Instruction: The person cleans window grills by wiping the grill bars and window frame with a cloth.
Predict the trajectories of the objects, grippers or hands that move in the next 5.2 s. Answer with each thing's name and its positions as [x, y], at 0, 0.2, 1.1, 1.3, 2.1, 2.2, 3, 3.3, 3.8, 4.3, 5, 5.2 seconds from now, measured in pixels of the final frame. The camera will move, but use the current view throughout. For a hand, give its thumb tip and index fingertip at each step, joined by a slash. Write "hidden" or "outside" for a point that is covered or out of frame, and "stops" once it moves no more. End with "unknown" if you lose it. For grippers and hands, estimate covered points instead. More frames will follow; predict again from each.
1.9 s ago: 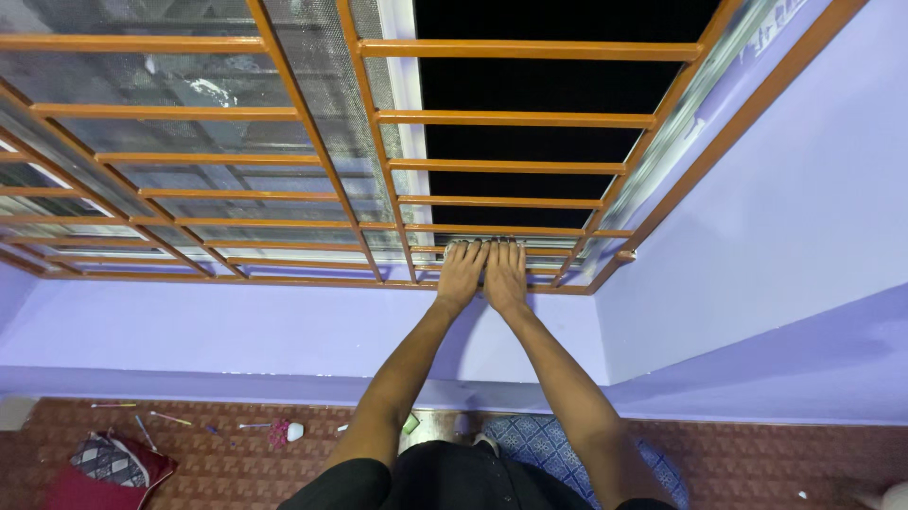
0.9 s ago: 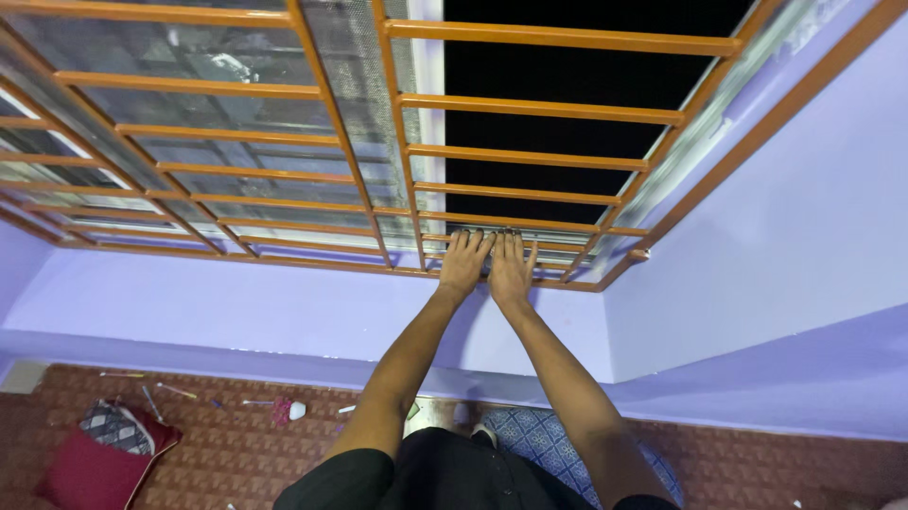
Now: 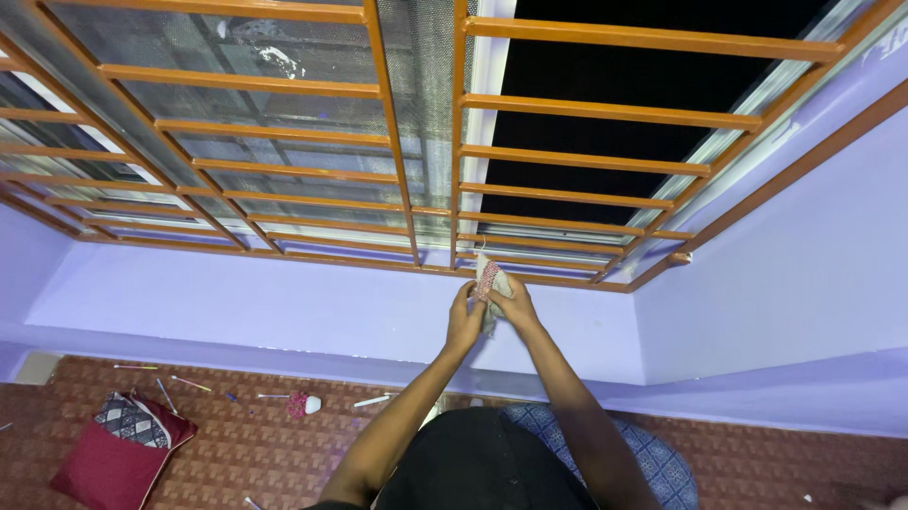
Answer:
frayed beige cloth with red stripe: [490, 288] [479, 318] [504, 268] [510, 281] [527, 284] [544, 282] [532, 282] [572, 287] [538, 280] [501, 275] [513, 264] [507, 263]
left hand: [479, 298]/[474, 279] [461, 306]/[460, 293] [492, 281]/[492, 255] [495, 263]/[498, 253] [515, 283]/[520, 266] [531, 282]/[537, 264] [516, 285]/[528, 263] [564, 285]/[572, 271] [524, 280]/[529, 270] [487, 270]/[488, 259] [486, 270]/[497, 248] [493, 274]/[498, 246]
right hand: [487, 289]/[487, 277] [485, 308]/[476, 298] [515, 259]/[506, 254] [516, 276]/[512, 273] [533, 282]/[530, 268] [550, 280]/[547, 265] [549, 290]/[543, 263] [586, 294]/[581, 270] [551, 280]/[547, 264] [508, 267]/[508, 256] [517, 260]/[532, 252] [520, 261]/[524, 247]

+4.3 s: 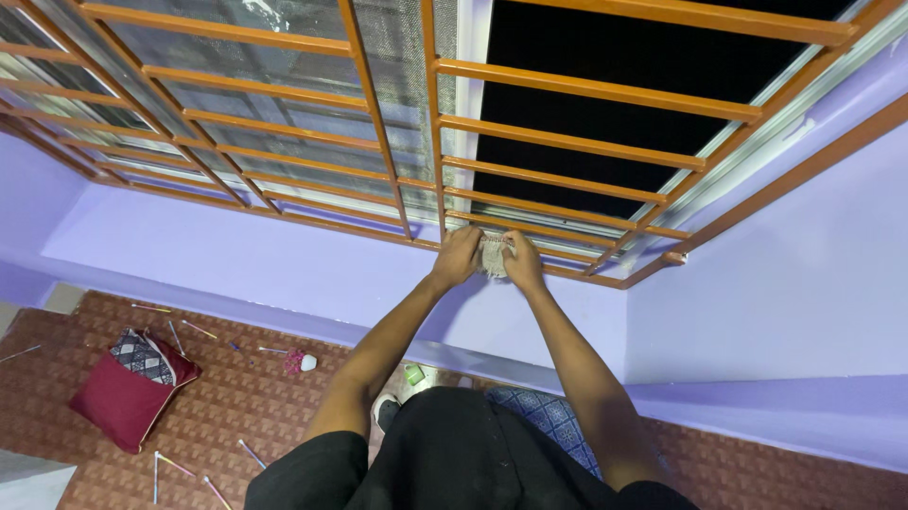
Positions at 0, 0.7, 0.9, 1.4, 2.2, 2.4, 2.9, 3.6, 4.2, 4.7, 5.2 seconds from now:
frayed beige cloth with red stripe: [494, 255] [509, 245] [503, 244] [506, 251] [588, 281] [585, 282] [503, 254] [482, 257] [468, 254] [480, 261] [499, 235]
left hand: [479, 249]/[481, 238] [480, 250]/[493, 228] [488, 255]/[495, 226] [493, 254]/[497, 236] [573, 283]/[581, 265] [569, 287]/[575, 269] [492, 255]/[493, 237] [467, 258]/[468, 243] [461, 244]/[472, 254] [461, 250]/[465, 240] [478, 222]/[474, 205]
right hand: [503, 249]/[504, 237] [513, 242]/[529, 235] [516, 243]/[521, 230] [511, 254]/[516, 236] [603, 292]/[607, 268] [601, 289]/[604, 270] [513, 264]/[514, 243] [491, 243]/[495, 232] [471, 246]/[469, 233] [499, 236]/[498, 234] [518, 224]/[539, 218]

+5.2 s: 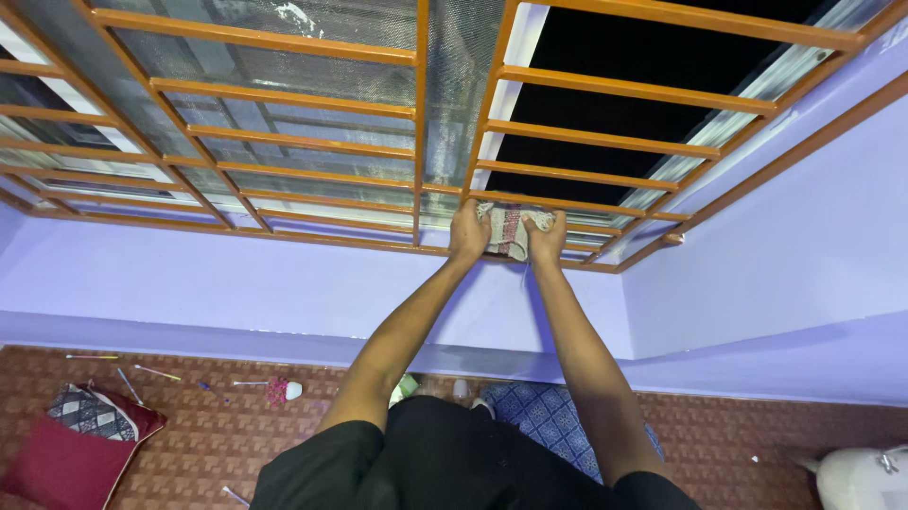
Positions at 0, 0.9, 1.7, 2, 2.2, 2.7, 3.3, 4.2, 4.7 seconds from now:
frayed beige cloth with red stripe: [508, 229] [515, 230] [498, 220] [507, 223] [557, 232] [590, 244] [580, 240] [575, 234] [547, 231]
left hand: [488, 218]/[482, 201] [500, 234]/[504, 221] [485, 225]/[491, 213] [495, 227]/[499, 213] [544, 244]/[549, 225] [570, 256]/[589, 233] [569, 247]/[579, 227] [564, 244]/[576, 222] [532, 240]/[544, 216]
right hand: [523, 217]/[543, 209] [525, 236]/[520, 223] [509, 235]/[505, 208] [517, 231]/[513, 213] [566, 241]/[563, 225] [598, 269]/[600, 235] [586, 257]/[589, 228] [584, 250]/[585, 223] [557, 245]/[554, 217]

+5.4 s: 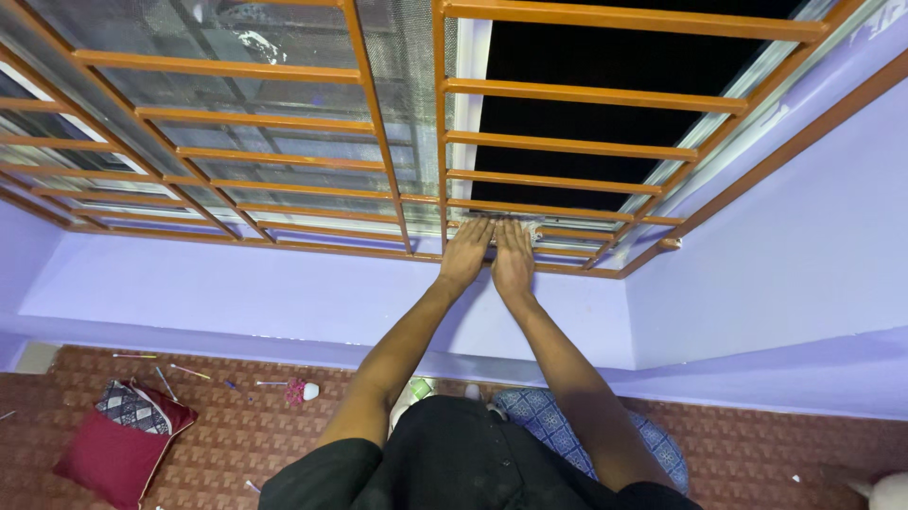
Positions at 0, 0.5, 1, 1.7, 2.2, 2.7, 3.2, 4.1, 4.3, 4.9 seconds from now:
frayed beige cloth with red stripe: [497, 231] [488, 224] [482, 239] [495, 204] [498, 208] [495, 210] [491, 216] [494, 214] [495, 220] [572, 223]
left hand: [480, 243]/[491, 219] [468, 241]/[476, 216] [469, 245]/[477, 221] [482, 226]/[490, 195] [490, 211]/[489, 199] [487, 213]/[487, 208] [479, 205]/[480, 203] [487, 226]/[487, 200] [487, 240]/[487, 200] [556, 240]/[565, 208]
right hand: [507, 252]/[501, 223] [495, 247]/[488, 221] [494, 243]/[487, 221] [494, 225]/[501, 192] [501, 227]/[502, 198] [503, 217]/[503, 207] [488, 218]/[499, 208] [498, 229]/[500, 209] [502, 230]/[500, 204] [579, 230]/[581, 210]

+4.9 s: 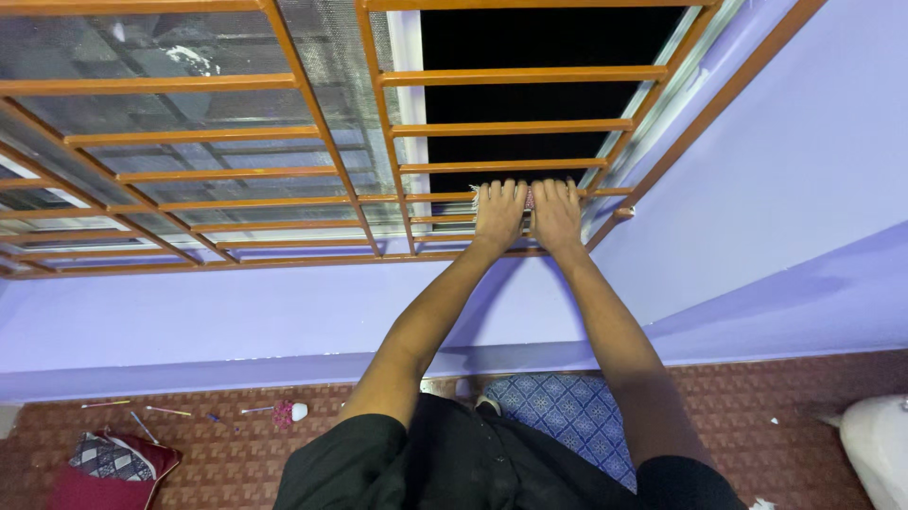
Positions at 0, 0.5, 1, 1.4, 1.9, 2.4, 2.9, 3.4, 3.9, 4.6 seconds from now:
frayed beige cloth with red stripe: [529, 198] [547, 199] [537, 195] [544, 194] [498, 171] [435, 173] [522, 154] [461, 162] [556, 162] [485, 163]
left hand: [517, 217]/[520, 185] [536, 213]/[544, 179] [527, 203]/[531, 183] [528, 210]/[538, 191] [483, 178]/[492, 152] [426, 178]/[427, 155] [518, 174]/[530, 158] [447, 172]/[454, 140] [549, 171]/[555, 140] [474, 182]/[483, 148]
right hand: [536, 204]/[535, 184] [550, 208]/[561, 182] [542, 200]/[549, 183] [554, 215]/[555, 192] [509, 177]/[507, 154] [448, 170]/[435, 149] [541, 168]/[537, 152] [467, 179]/[460, 152] [570, 173]/[566, 148] [501, 178]/[495, 147]

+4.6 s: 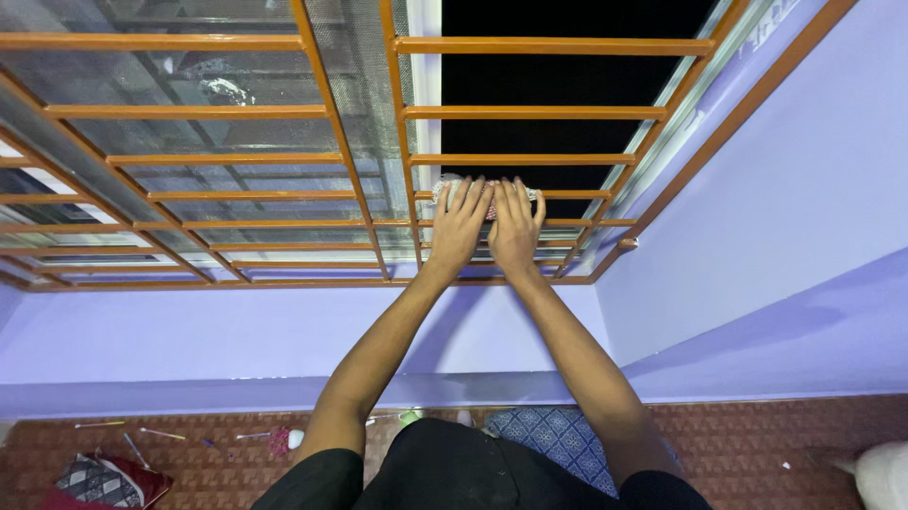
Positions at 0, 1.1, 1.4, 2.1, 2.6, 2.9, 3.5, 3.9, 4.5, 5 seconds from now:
frayed beige cloth with red stripe: [490, 197] [532, 200] [465, 205] [583, 200] [548, 262] [515, 284] [501, 293] [499, 259] [470, 164] [493, 168]
left hand: [479, 215]/[487, 184] [521, 218]/[535, 187] [448, 221]/[463, 189] [572, 213]/[585, 184] [528, 241]/[547, 244] [501, 268]/[509, 266] [471, 273]/[494, 272] [489, 270]/[479, 241] [461, 194]/[458, 158] [481, 174]/[482, 152]
right hand: [504, 212]/[499, 183] [547, 218]/[547, 187] [481, 221]/[476, 188] [593, 218]/[596, 183] [585, 245]/[573, 226] [528, 263]/[527, 252] [534, 268]/[529, 254] [511, 262]/[536, 214] [481, 158]/[484, 151] [491, 174]/[494, 152]

